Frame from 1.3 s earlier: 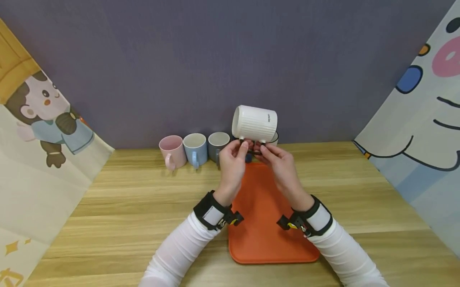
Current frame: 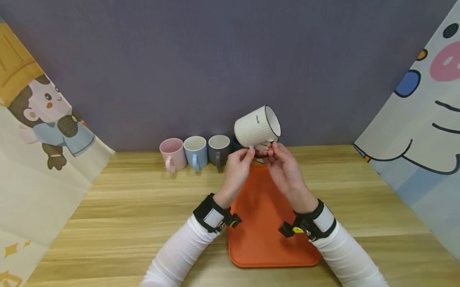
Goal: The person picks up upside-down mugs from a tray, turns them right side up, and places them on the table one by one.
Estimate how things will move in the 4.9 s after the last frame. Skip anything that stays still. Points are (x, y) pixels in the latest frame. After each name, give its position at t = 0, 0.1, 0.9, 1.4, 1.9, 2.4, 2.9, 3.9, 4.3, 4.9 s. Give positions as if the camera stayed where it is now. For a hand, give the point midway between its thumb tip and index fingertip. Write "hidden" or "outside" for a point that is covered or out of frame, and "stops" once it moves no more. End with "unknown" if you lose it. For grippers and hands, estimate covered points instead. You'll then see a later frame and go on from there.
white ribbed mug with black rim: (257, 128) (261, 126) (284, 125) (292, 128) (297, 132) (297, 137) (294, 141) (291, 146) stops
left hand: (258, 151) (257, 153) (246, 159) (238, 167) (227, 168) (220, 168) (209, 169) (195, 170) (191, 170) (189, 170)
right hand: (276, 144) (279, 143) (297, 138) (302, 139) (308, 139) (307, 142) (304, 145) (299, 148) (298, 149) (295, 151)

